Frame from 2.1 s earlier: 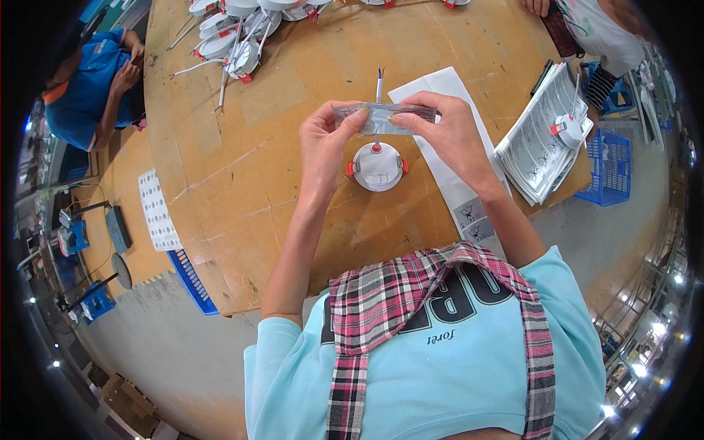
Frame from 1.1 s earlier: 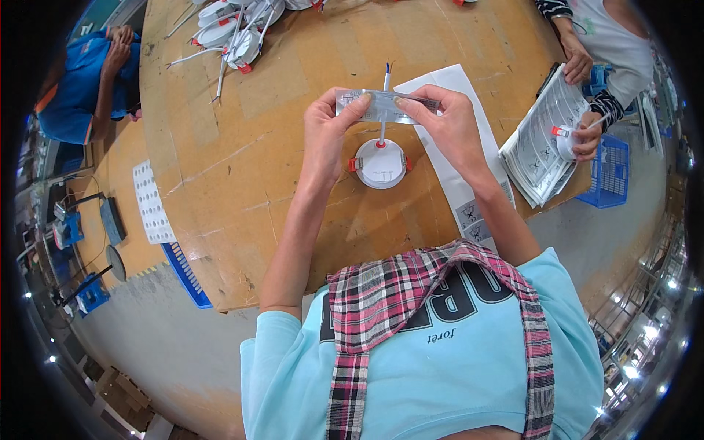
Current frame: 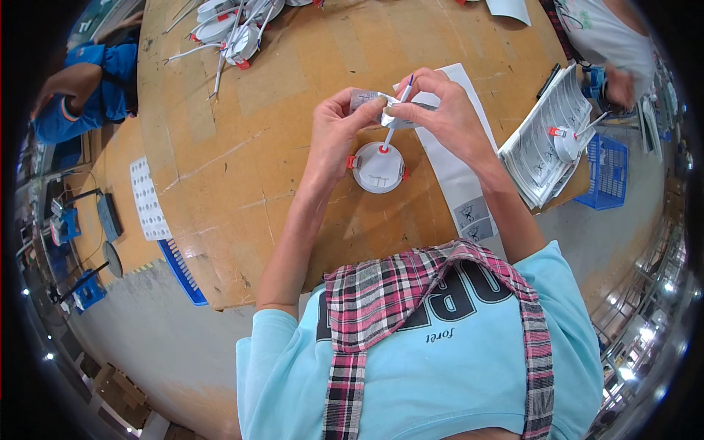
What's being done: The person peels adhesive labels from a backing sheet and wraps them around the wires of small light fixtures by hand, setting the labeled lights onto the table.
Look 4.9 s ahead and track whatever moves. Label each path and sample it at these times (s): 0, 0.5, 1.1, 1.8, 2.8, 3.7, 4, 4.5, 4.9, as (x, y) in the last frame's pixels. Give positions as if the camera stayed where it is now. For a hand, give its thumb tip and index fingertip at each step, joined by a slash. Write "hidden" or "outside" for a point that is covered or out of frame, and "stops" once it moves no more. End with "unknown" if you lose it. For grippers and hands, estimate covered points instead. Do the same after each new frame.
white round downlight with red clips and wire: (378, 168) (380, 160) (390, 166) (391, 158) (393, 147) (403, 152) (401, 150) (408, 142) (408, 142)
silver printed adhesive label: (388, 110) (397, 101) (387, 133) (395, 104) (395, 107) (406, 109) (421, 169) (444, 141) (437, 136)
left hand: (376, 99)/(380, 101) (390, 128)/(381, 115) (394, 89)/(416, 85) (385, 93)/(391, 88) (389, 93)/(395, 93) (413, 140)/(421, 120) (415, 130)/(418, 119) (403, 123)/(408, 101) (445, 152)/(427, 108)
right hand: (392, 113)/(404, 105) (409, 101)/(415, 107) (406, 125)/(409, 112) (417, 112)/(420, 103) (416, 110)/(419, 103) (425, 112)/(424, 74) (443, 162)/(430, 102) (453, 142)/(459, 78) (448, 140)/(449, 89)

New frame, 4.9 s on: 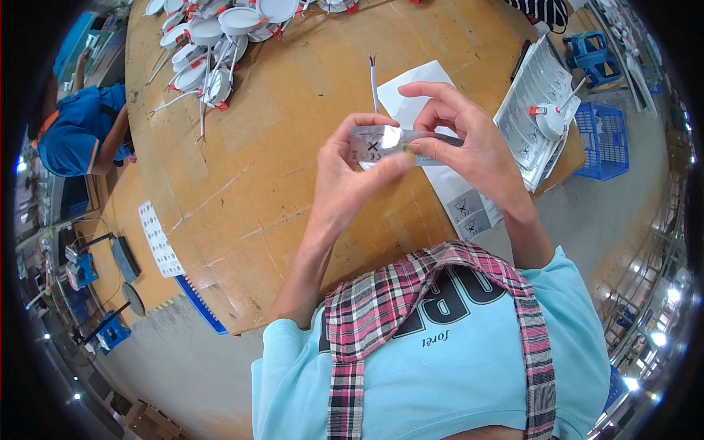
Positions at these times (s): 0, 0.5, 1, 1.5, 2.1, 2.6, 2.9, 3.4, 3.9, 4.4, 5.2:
white round downlight with red clips and wire: (381, 154) (381, 154) (381, 154) (381, 154) (381, 154) (377, 153) (376, 137) (385, 154) (375, 156) (374, 157) (379, 149)
silver printed adhesive label: (400, 144) (383, 125) (380, 101) (377, 95) (375, 95) (378, 96) (386, 79) (386, 94) (382, 113) (385, 118) (382, 92)
left hand: (405, 158)/(388, 118) (379, 120)/(376, 116) (366, 95)/(364, 91) (358, 90)/(358, 90) (359, 91)/(359, 92) (350, 90)/(341, 82) (389, 131)/(376, 111) (395, 148)/(384, 131) (376, 74)/(400, 74) (396, 81)/(407, 92) (367, 86)/(377, 84)
right hand: (412, 145)/(404, 96) (414, 123)/(414, 117) (403, 96)/(401, 90) (397, 89)/(398, 83) (398, 92)/(399, 84) (388, 92)/(400, 88) (394, 83)/(404, 76) (396, 102)/(402, 88) (405, 108)/(408, 96) (409, 117)/(408, 102) (406, 89)/(406, 83)

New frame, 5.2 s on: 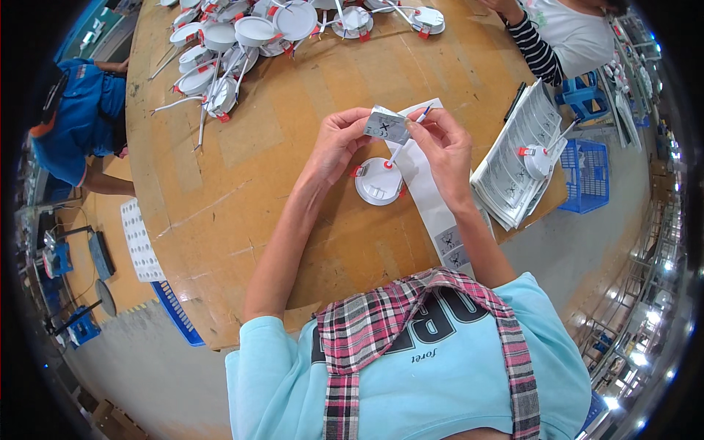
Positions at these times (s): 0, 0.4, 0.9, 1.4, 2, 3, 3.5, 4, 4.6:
white round downlight with red clips and wire: (378, 181) (379, 181) (379, 180) (381, 180) (382, 180) (381, 182) (378, 185) (370, 228) (324, 279)
silver printed adhesive label: (386, 125) (385, 123) (385, 123) (385, 121) (388, 123) (384, 119) (373, 125) (374, 151) (346, 186)
left hand: (372, 118)/(382, 117) (367, 116)/(377, 113) (368, 117)/(378, 114) (362, 112)/(377, 111) (375, 111)/(379, 113) (367, 110)/(374, 108) (396, 203)/(379, 158) (385, 242)/(376, 200) (278, 290)/(319, 250)
right hand: (410, 126)/(411, 119) (408, 122)/(407, 116) (402, 118)/(408, 115) (400, 118)/(409, 118) (399, 119)/(402, 116) (397, 129)/(398, 126) (384, 138)/(387, 128) (400, 144)/(388, 139) (389, 129)/(342, 162)

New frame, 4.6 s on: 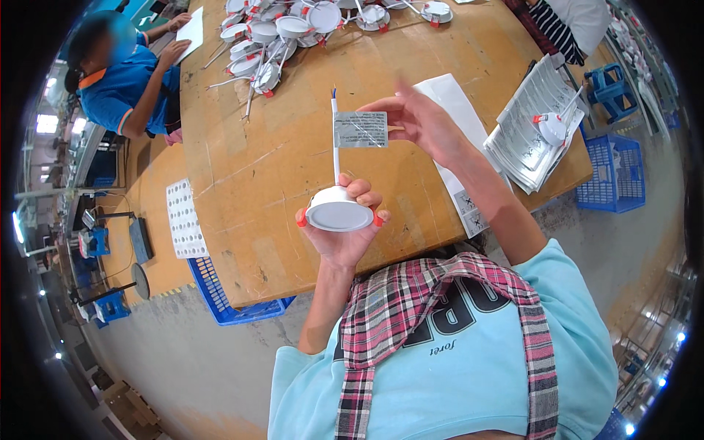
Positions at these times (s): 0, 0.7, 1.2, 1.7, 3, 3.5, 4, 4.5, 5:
white round downlight with red clips and wire: (339, 211) (234, 200) stops
silver printed adhesive label: (361, 130) (202, 174) (205, 166) stops
white round downlight with red clips and wire: (266, 77) (266, 77) (261, 82) (275, 101) (352, 171) (341, 166) stops
silver printed adhesive label: (468, 199) (468, 199) (468, 199) (468, 199) (468, 199) (468, 199) (437, 176) stops
long white label backing sheet: (456, 148) (456, 148) (456, 148) (456, 148) (456, 148) (456, 148) (427, 133) (426, 130) (420, 131)
left hand: (296, 216)/(335, 181) (245, 193)/(216, 182) (285, 88)/(263, 69) (290, 110)/(264, 98) (363, 189)/(368, 162) (395, 198)/(392, 164) (407, 166)/(410, 173) (407, 161)/(417, 172) (408, 162)/(409, 180)
right hand: (392, 83)/(360, 116) (419, 143)/(422, 120) (399, 138)/(398, 115) (392, 131)/(385, 121) (340, 88)/(334, 93) (464, 170)/(457, 165) (446, 173)/(439, 170) (425, 174)/(426, 165) (426, 173)/(435, 164)

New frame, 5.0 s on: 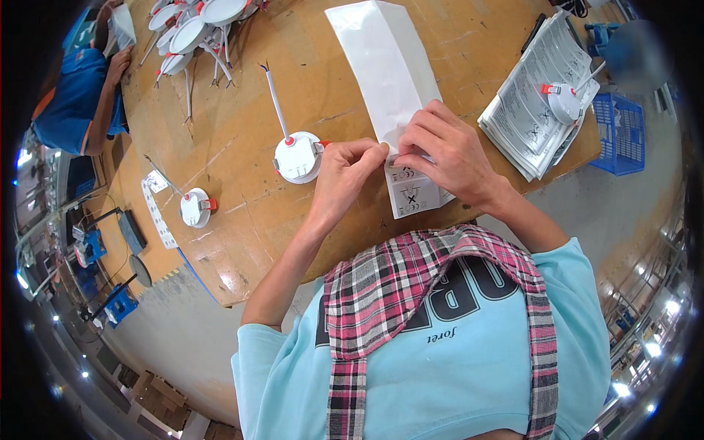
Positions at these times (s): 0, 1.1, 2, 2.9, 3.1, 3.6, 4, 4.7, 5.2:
silver printed adhesive label: (411, 168) (520, 126) (310, 122) (282, 106) stops
long white label backing sheet: (395, 103) (428, 126) stops
left hand: (381, 146)/(384, 165) (416, 175)/(386, 153) (258, 131)/(262, 115) (265, 109)/(266, 102) (263, 97)/(268, 96) (263, 96)/(268, 97) (261, 97)/(267, 96) (259, 98)/(267, 96) (265, 96)/(278, 93)
right hand: (404, 160)/(414, 150) (518, 99)/(528, 90) (330, 113)/(339, 110) (298, 96)/(307, 90) (299, 91)/(310, 87) (299, 91)/(309, 85) (298, 91)/(306, 85) (296, 90)/(296, 84) (289, 92)/(299, 80)

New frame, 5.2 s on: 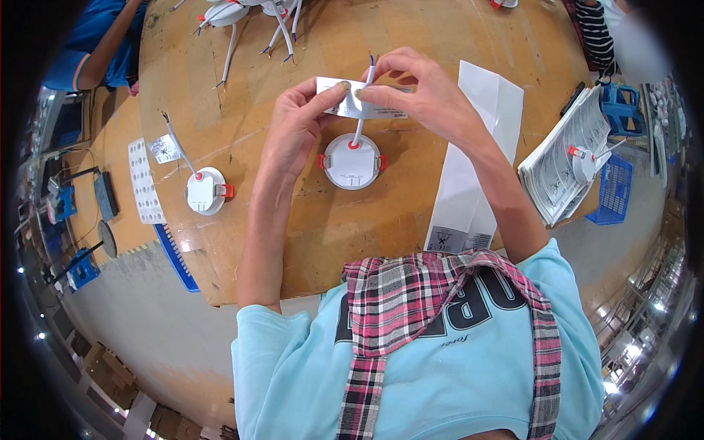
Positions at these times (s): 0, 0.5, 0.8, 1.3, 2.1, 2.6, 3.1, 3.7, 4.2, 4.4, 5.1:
white round downlight with red clips and wire: (352, 162) (348, 153) (362, 157) (365, 158) (366, 168) (369, 166) (373, 159) (375, 158) (374, 158) (376, 158) (381, 158)
silver printed adhesive label: (359, 99) (369, 92) (379, 94) (371, 92) (364, 132) (366, 126) (372, 104) (369, 99) (370, 96) (371, 95) (375, 93)
left hand: (336, 86)/(345, 86) (359, 136)/(308, 95) (381, 163)/(344, 121) (386, 167)/(348, 122) (382, 80)/(402, 78) (385, 91)/(391, 89) (359, 87)/(367, 88) (348, 87)/(359, 86) stops
right hand: (367, 91)/(373, 81) (372, 85)/(383, 88) (380, 77)/(391, 85) (373, 100)/(381, 95) (386, 126)/(386, 108) (393, 128)/(391, 110) (398, 100)/(398, 87) (391, 94)/(398, 80) (386, 91)/(398, 84) stops

